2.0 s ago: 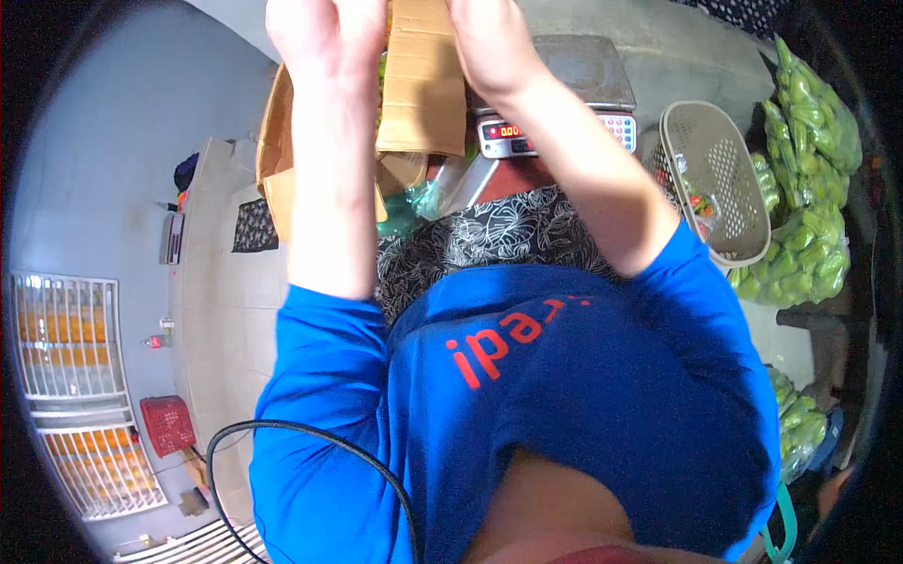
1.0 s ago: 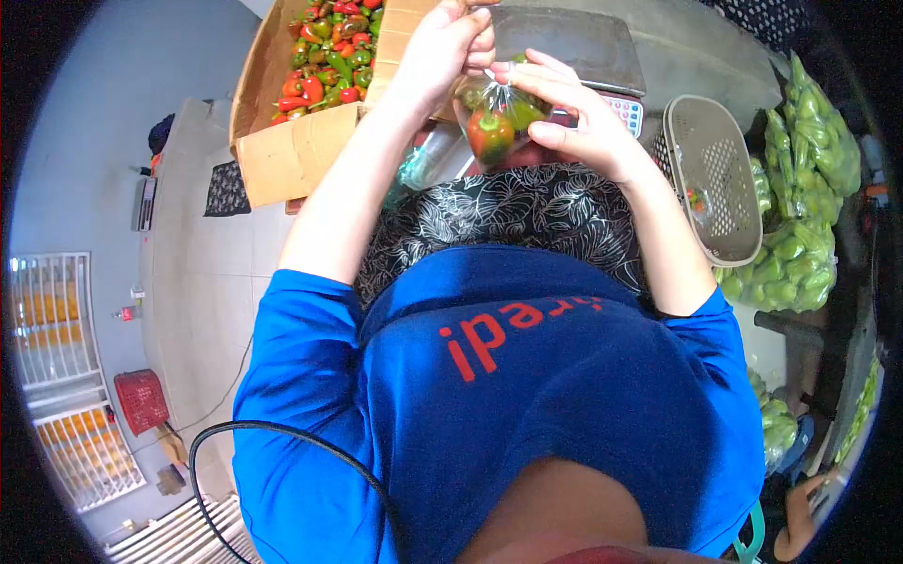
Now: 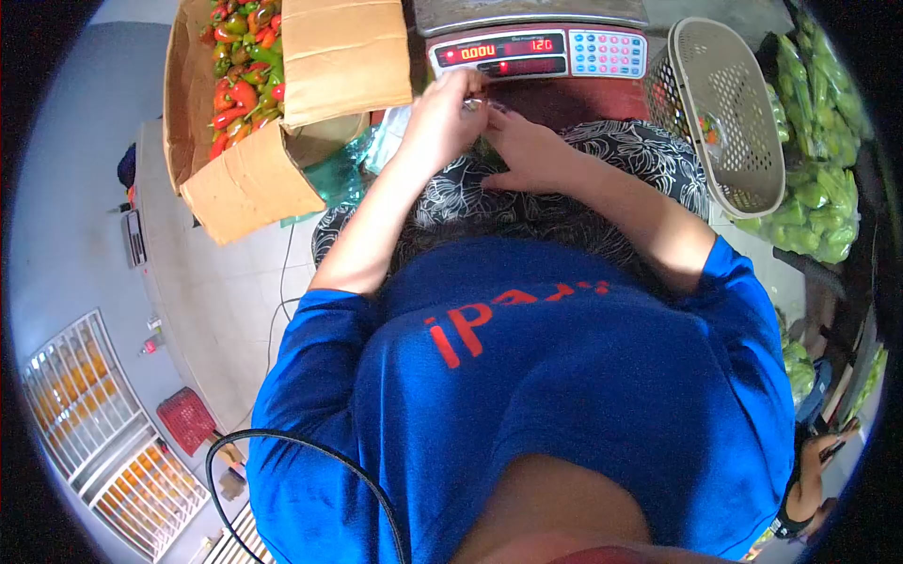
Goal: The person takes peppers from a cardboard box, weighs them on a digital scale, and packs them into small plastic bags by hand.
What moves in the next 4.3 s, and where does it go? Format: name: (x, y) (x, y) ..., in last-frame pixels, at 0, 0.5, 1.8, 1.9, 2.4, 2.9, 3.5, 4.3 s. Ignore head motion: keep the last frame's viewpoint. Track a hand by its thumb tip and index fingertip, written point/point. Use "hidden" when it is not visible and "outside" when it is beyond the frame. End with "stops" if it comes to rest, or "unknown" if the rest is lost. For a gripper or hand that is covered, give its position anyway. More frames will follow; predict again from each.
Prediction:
small clear bag of red and green peppers: (484, 145) (476, 151) (488, 151) (490, 151) (485, 151) (485, 149) (500, 143) (532, 110)
left hand: (484, 104)/(479, 77) (472, 120)/(470, 99) (480, 139)/(479, 113) (478, 136)/(475, 112) (486, 132)/(475, 110) (490, 132)/(478, 111) (495, 127)/(490, 96) (511, 101)/(516, 71)
right hand: (486, 176)/(479, 123) (487, 175)/(482, 135) (480, 133)/(490, 128) (482, 131)/(488, 125) (489, 133)/(486, 125) (500, 130)/(484, 124) (482, 113)/(482, 105) (482, 149)/(500, 155)

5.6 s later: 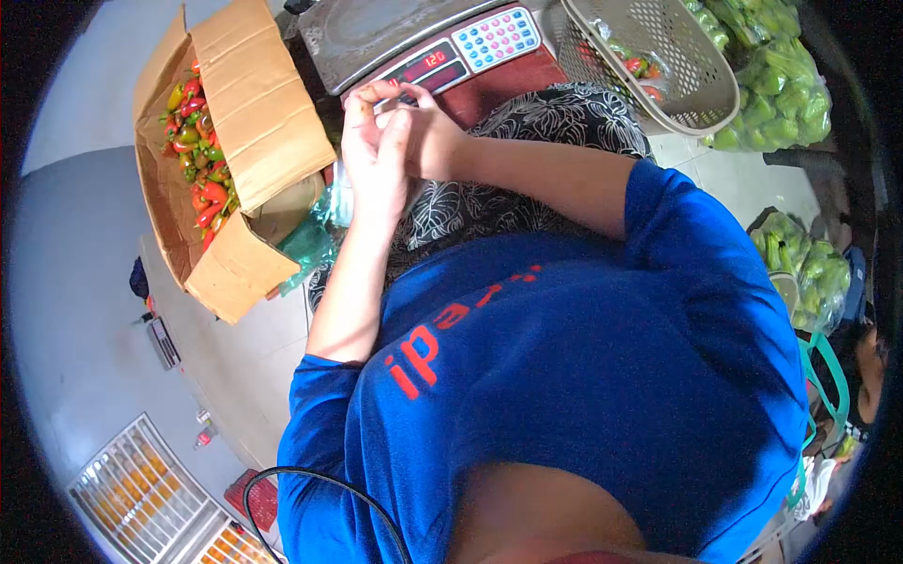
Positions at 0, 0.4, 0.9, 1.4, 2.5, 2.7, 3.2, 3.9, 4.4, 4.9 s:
small clear bag of red and green peppers: hidden hidden (420, 198) (417, 201) (649, 47) (657, 47) hidden hidden hidden hidden
empty clear plastic bag: hidden hidden hidden hidden hidden hidden (362, 167) (361, 173) (357, 175) (389, 175)
left hand: (403, 108)/(389, 87) (392, 120)/(382, 100) (241, 140)/(301, 122) (274, 126)/(335, 105) (351, 204)/(336, 184) (400, 203)/(395, 187) (364, 184)/(338, 166) (343, 193)/(324, 176) (342, 194)/(333, 179) (453, 204)/(458, 184)
right hand: (388, 161)/(373, 147) (385, 162)/(369, 143) (392, 176)/(397, 172) (399, 190)/(397, 176) (663, 19)/(673, 38) (678, 20)/(677, 27) outside (443, 167)/(441, 158) (437, 172)/(436, 163) (411, 156)/(407, 163)

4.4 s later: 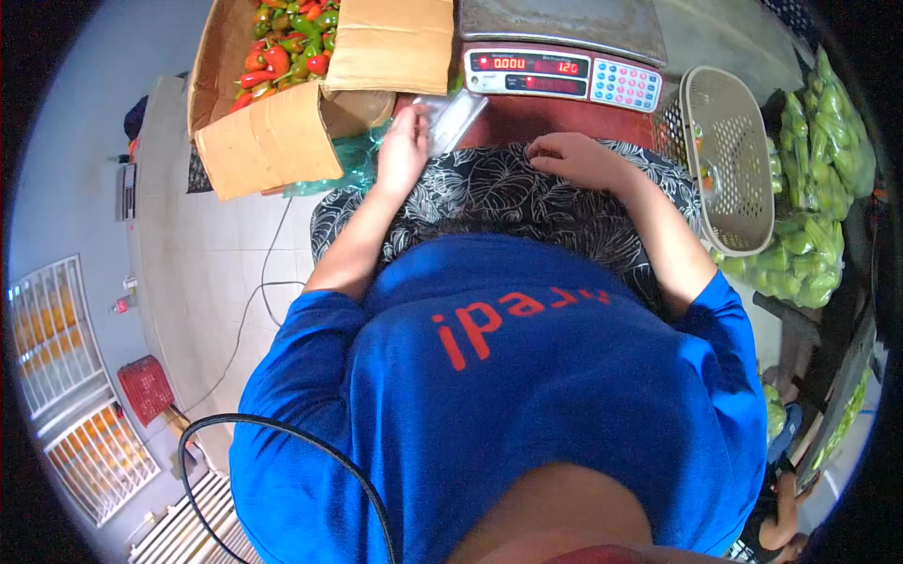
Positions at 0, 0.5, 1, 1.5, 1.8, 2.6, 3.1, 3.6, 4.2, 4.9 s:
empty clear plastic bag: (446, 121) (501, 141) (530, 152) (574, 90) (576, 80) (551, 86) (541, 99) (536, 112) stops
left hand: (422, 131)/(423, 112) (552, 201)/(572, 188) (572, 174)/(566, 124) (545, 504)/(747, 412) (542, 498)/(754, 399) (546, 68)/outside (514, 88)/(543, 24) (505, 101)/(509, 11) (490, 97)/(473, 10) (500, 107)/(475, 19)
right hand: (536, 164)/(532, 156) (533, 138)/(518, 140) (541, 198)/(514, 167) (662, 78)/(640, 70) (670, 78)/(646, 68) (562, 115)/(555, 102) (571, 109)/(570, 104) (581, 98)/(583, 94) stops

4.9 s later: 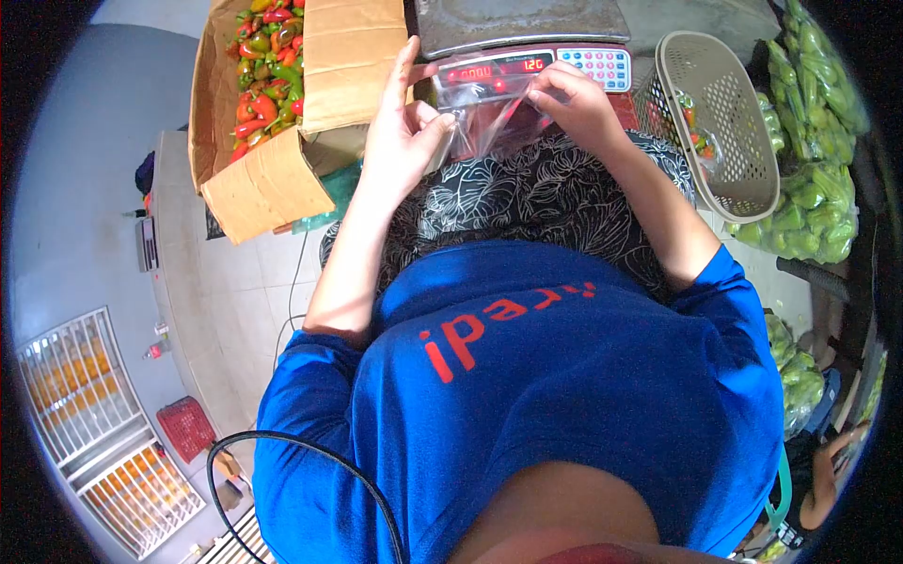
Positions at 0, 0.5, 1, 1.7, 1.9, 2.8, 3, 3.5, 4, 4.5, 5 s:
empty clear plastic bag: (487, 120) (487, 120) (484, 124) (481, 122) (481, 124) (502, 111) (525, 112) (522, 113) (491, 121) (505, 111) (495, 131)
left hand: (452, 121)/(408, 45) (456, 118)/(405, 47) (443, 116)/(400, 45) (435, 122)/(406, 48) (432, 126)/(408, 54) (472, 133)/(416, 56) (494, 147)/(479, 72) (496, 152)/(446, 70) (404, 104)/(441, 83) (352, 102)/(446, 73) (487, 146)/(470, 106)
right hand: (533, 97)/(538, 93) (532, 97)/(537, 94) (535, 97)/(539, 94) (537, 97)/(542, 93) (535, 98)/(540, 94) (499, 130)/(504, 115) (487, 150)/(482, 153) (494, 138)/(494, 147) (524, 104)/(502, 115) (539, 81)/(513, 96) (511, 116)/(496, 128)

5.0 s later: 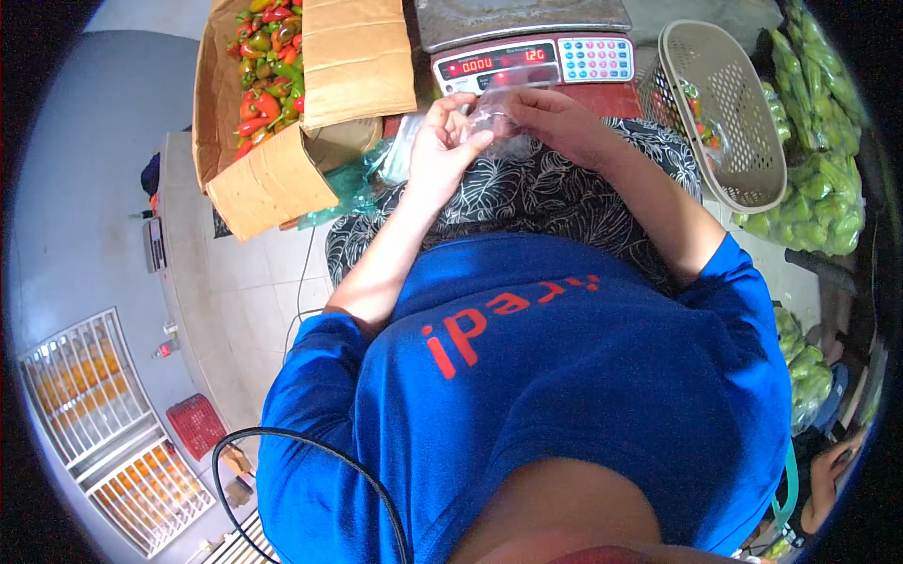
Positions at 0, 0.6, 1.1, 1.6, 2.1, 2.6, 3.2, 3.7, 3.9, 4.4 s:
empty clear plastic bag: (497, 121) (473, 124) (494, 113) (475, 125) (495, 128) (491, 137) (487, 129) (486, 126) (480, 130) (490, 123)
left hand: (488, 136)/(470, 97) (442, 111)/(451, 105) (478, 124)/(477, 118) (444, 121)/(459, 102) (445, 117)/(466, 103) (483, 135)/(480, 106) (448, 118)/(456, 99) (430, 109)/(451, 99) (460, 126)/(456, 100) (463, 126)/(465, 109)
right hand: (511, 106)/(497, 119) (497, 153)/(503, 146) (511, 99)/(501, 116) (500, 135)/(501, 133) (532, 92)/(525, 113) (493, 140)/(493, 127) (514, 99)/(495, 107) (508, 93)/(502, 107) (506, 135)/(508, 119) (518, 94)/(496, 91)

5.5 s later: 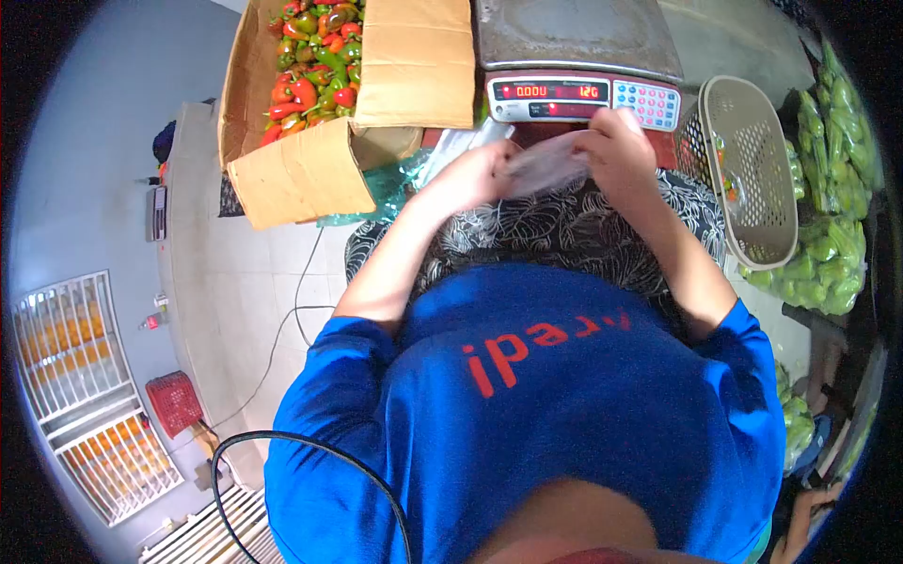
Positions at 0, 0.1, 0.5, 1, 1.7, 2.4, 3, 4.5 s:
empty clear plastic bag: (543, 166) (557, 163) (518, 191) (512, 186) (509, 198) stops
left hand: (517, 180)/(518, 161) (515, 196)/(519, 181) outside (309, 45)/(303, 47) (332, 54)/(326, 44) (323, 56)/(307, 35) (322, 63)/(316, 52) (318, 51)/(304, 49)
right hand: (597, 142)/(587, 138) (602, 139)/(595, 134) (565, 181)/(535, 164) (548, 176)/(542, 174) (538, 185)/(538, 186) (538, 185)/(538, 184) (541, 185)/(540, 185) (546, 187)/(543, 185)

